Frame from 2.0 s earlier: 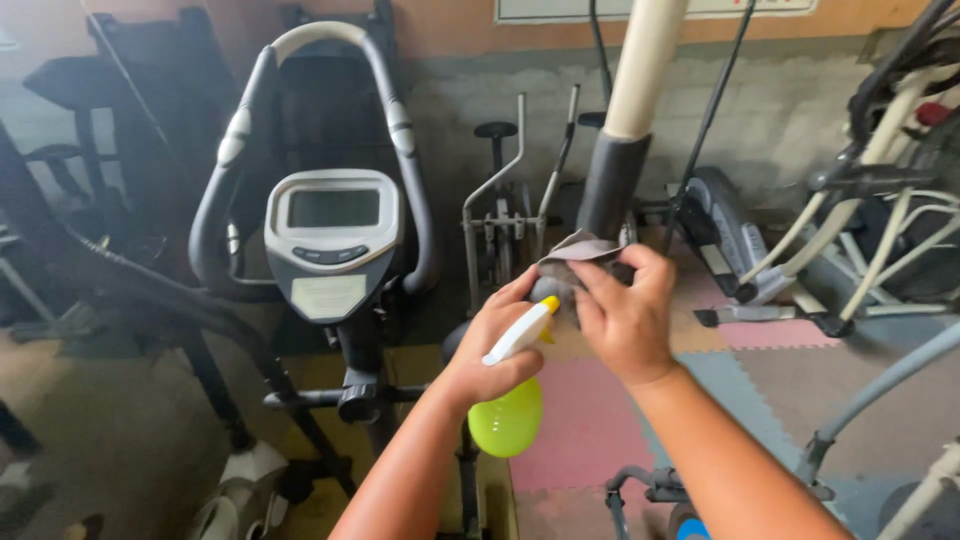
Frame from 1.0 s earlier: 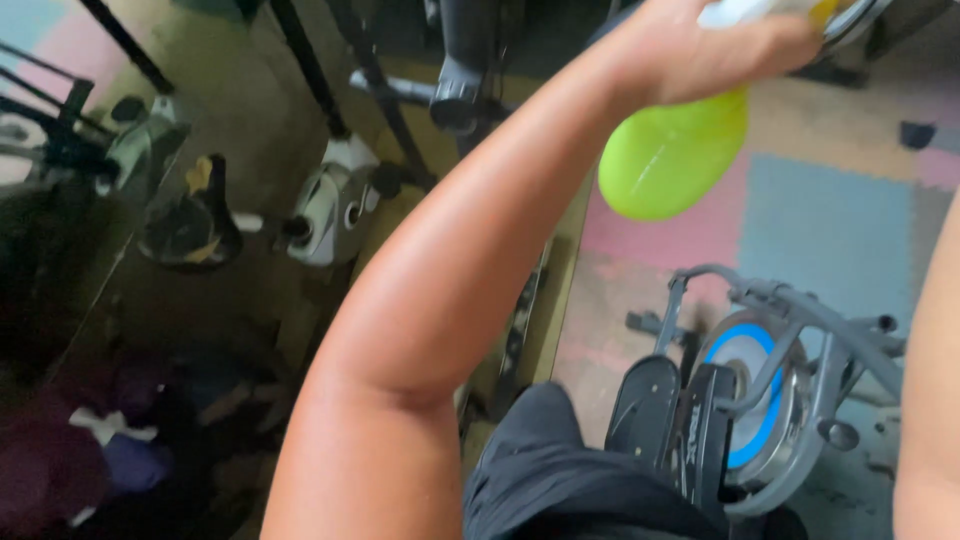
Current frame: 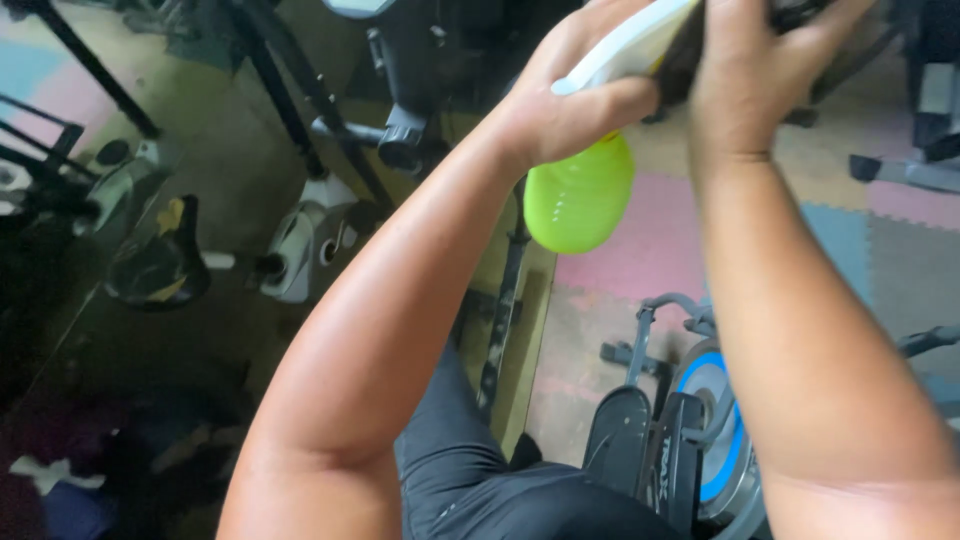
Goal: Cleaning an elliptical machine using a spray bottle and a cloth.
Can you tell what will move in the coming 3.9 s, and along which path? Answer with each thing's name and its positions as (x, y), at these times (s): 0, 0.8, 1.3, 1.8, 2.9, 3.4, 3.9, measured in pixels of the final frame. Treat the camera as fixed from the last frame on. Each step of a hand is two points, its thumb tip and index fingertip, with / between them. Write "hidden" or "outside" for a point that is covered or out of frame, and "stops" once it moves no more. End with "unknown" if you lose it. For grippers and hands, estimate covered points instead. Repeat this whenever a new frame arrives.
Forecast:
green spray bottle with white and yellow nozzle: (582, 172) (561, 162) (489, 189) (469, 186) (537, 208) (527, 208) (506, 201)
gray cleaning cloth: (682, 60) outside (779, 52) outside outside outside hidden
left hand: (643, 103)/(668, 54) (611, 89)/(648, 17) (569, 139)/(608, 85) (549, 149)/(598, 99) (631, 161)/(664, 111) (620, 159)/(663, 104) (594, 148)/(624, 104)
right hand: outside outside (721, 52)/(758, 15) outside outside outside outside

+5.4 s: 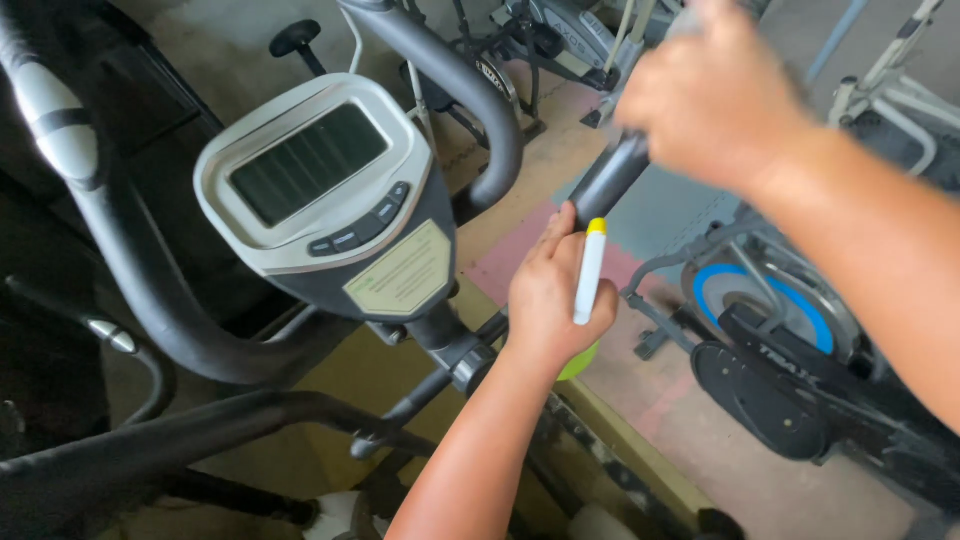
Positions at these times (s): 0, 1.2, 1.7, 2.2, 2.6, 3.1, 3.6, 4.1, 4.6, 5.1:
green spray bottle with white and yellow nozzle: (578, 355) (581, 339) (580, 376) (590, 387) (610, 336) (616, 291) (567, 352) (567, 357) (574, 346) (553, 375)
gray cleaning cloth: (687, 30) (613, 221) (621, 66) (590, 127) (624, 115) (693, 43) (635, 96) (613, 134) (734, 14) (570, 209)
left hand: (599, 281)/(589, 243) (585, 280)/(576, 239) (579, 316)/(569, 285) (587, 310)/(575, 283) (623, 252)/(615, 236) (630, 197)/(616, 192) (565, 266)/(557, 262) (563, 280)/(559, 271) (566, 267)/(555, 241) (547, 304)/(540, 286)
right hand: (661, 121)/(646, 133) (618, 144)/(589, 159) (618, 128)/(602, 93) (610, 162)/(596, 165) (630, 148)/(606, 150) (699, 101)/(667, 83) (633, 139)/(613, 147) (549, 192)/(555, 183) (712, 43)/(703, 2) (599, 174)/(574, 162)

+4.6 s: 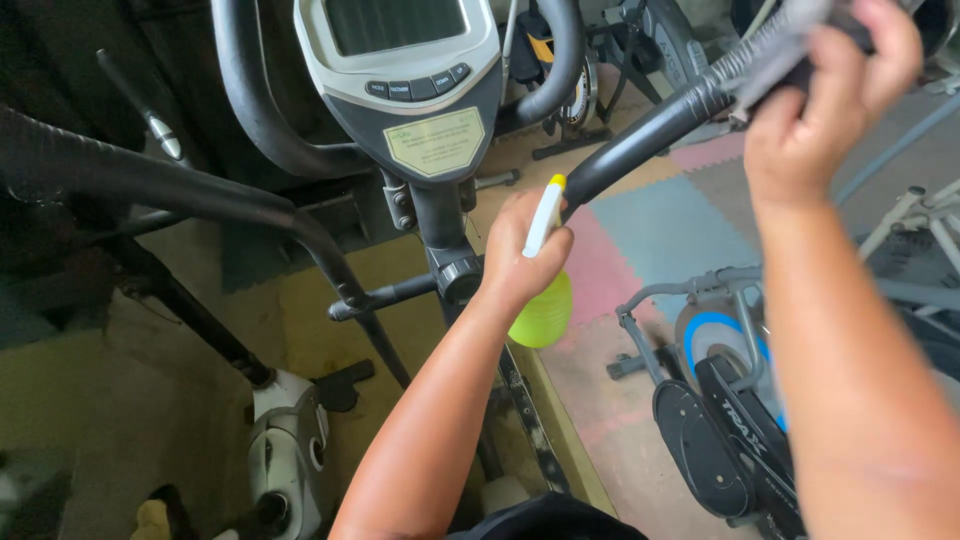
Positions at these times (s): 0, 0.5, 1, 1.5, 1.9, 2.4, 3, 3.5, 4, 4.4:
green spray bottle with white and yellow nozzle: (542, 305) (515, 329) (513, 339) (515, 341) (522, 364) (504, 382) (503, 373) (519, 370) (521, 353) (494, 370)
gray cleaning cloth: (787, 63) (589, 196) (556, 217) (553, 284) (624, 169) (527, 229) (513, 250) (541, 312) (544, 259) (505, 227)
left hand: (562, 234)/(562, 210) (535, 267)/(535, 250) (529, 278)/(528, 259) (528, 280)/(526, 261) (535, 300)/(533, 280) (517, 322)/(513, 307) (513, 319)/(507, 306) (528, 312)/(522, 296) (524, 297)/(515, 280) (496, 319)/(490, 297)
right hand: (761, 83)/(766, 42) (626, 173)/(610, 157) (560, 212)/(577, 192) (555, 280)/(560, 258) (586, 203)/(570, 180) (517, 256)/(502, 233) (505, 267)/(500, 263) (543, 321)/(537, 289) (543, 274)/(547, 248) (505, 268)/(488, 245)

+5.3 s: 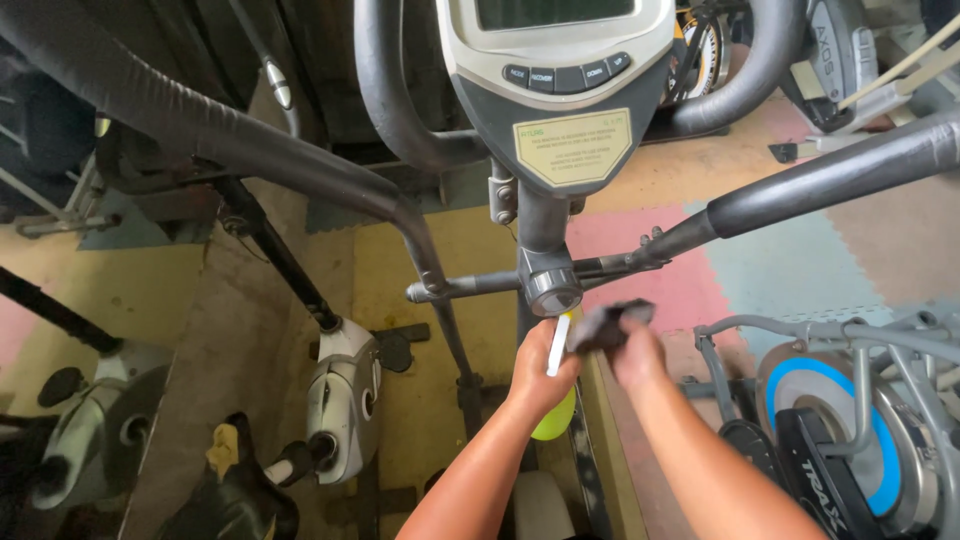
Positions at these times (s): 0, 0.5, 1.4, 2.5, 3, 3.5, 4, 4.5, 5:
green spray bottle with white and yellow nozzle: (554, 411) (535, 430) (522, 390) (510, 399) (493, 363) (490, 385) (488, 380) (484, 386) (480, 384)
gray cleaning cloth: (605, 326) (602, 334) (537, 239) (545, 237) (592, 241) (542, 233) (493, 218) (553, 220) (522, 224)
left hand: (570, 356)/(566, 330) (557, 376)/(557, 340) (534, 333)/(537, 301) (527, 340)/(531, 308) (520, 297)/(515, 289) (508, 322)/(502, 307) (500, 322)/(494, 303) (488, 320)/(480, 311) (487, 318)/(482, 302)
right hand: (614, 313)/(605, 295) (616, 304)/(606, 297) (559, 264)/(548, 249) (559, 269)/(548, 255) (597, 263)/(588, 233) (557, 269)/(540, 253) (538, 251)/(514, 218) (513, 278)/(518, 239) (519, 281)/(524, 256)

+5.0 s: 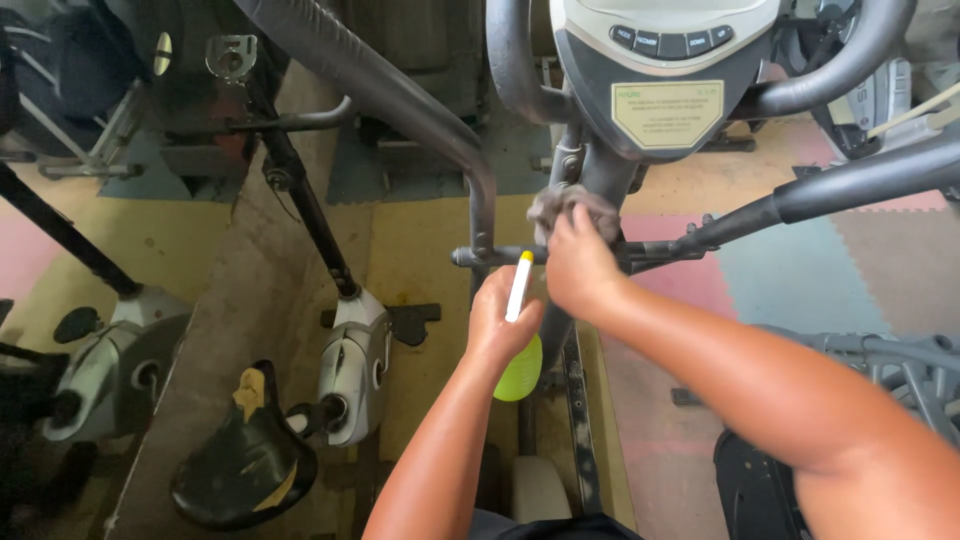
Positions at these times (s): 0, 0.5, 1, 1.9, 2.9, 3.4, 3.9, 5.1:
green spray bottle with white and yellow nozzle: (519, 363) (533, 359) (554, 357) (538, 367) (531, 383) (534, 388) (536, 392) (495, 406)
gray cleaning cloth: (570, 213) (570, 170) (571, 172) (637, 189) (631, 298) (619, 288) (611, 299) (535, 271)
left hand: (532, 299)/(528, 283) (553, 296)/(548, 279) (573, 292)/(569, 273) (561, 301)/(560, 280) (552, 317)/(553, 291) (558, 323)/(559, 302) (554, 331)/(558, 310) (503, 346)/(497, 326)
right hand: (561, 269)/(567, 245) (605, 224)/(589, 195) (604, 218)/(581, 187) (633, 207)/(630, 174) (638, 304)/(623, 270) (604, 330)/(584, 301) (593, 335)/(575, 314) (542, 320)/(518, 284)

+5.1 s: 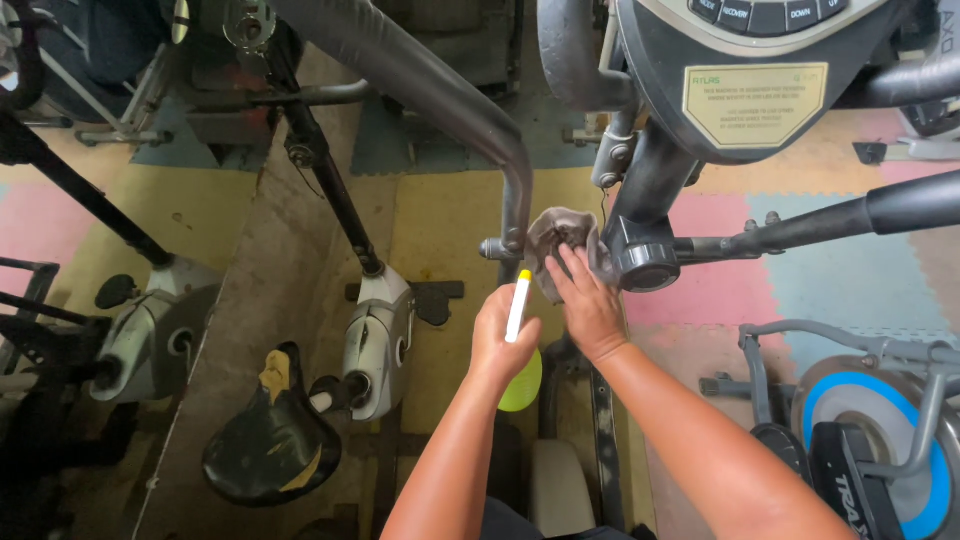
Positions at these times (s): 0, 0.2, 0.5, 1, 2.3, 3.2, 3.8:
green spray bottle with white and yellow nozzle: (521, 376) (515, 370) (517, 364) (561, 391) (564, 405) (546, 404) (550, 427)
gray cleaning cloth: (566, 243) (560, 223) (560, 231) (614, 306) (599, 292) (609, 295) (562, 346)
left hand: (530, 318)/(525, 297) (525, 312)/(521, 290) (531, 304)/(529, 281) (587, 330)/(587, 311) (589, 346)/(585, 336) (562, 353)/(558, 338) (565, 376)/(562, 359)
right hand: (570, 293)/(548, 255) (553, 279)/(537, 238) (565, 288)/(549, 246) (632, 317)/(628, 286) (590, 293)/(624, 276) (595, 308)/(630, 284) (578, 386)/(561, 360)

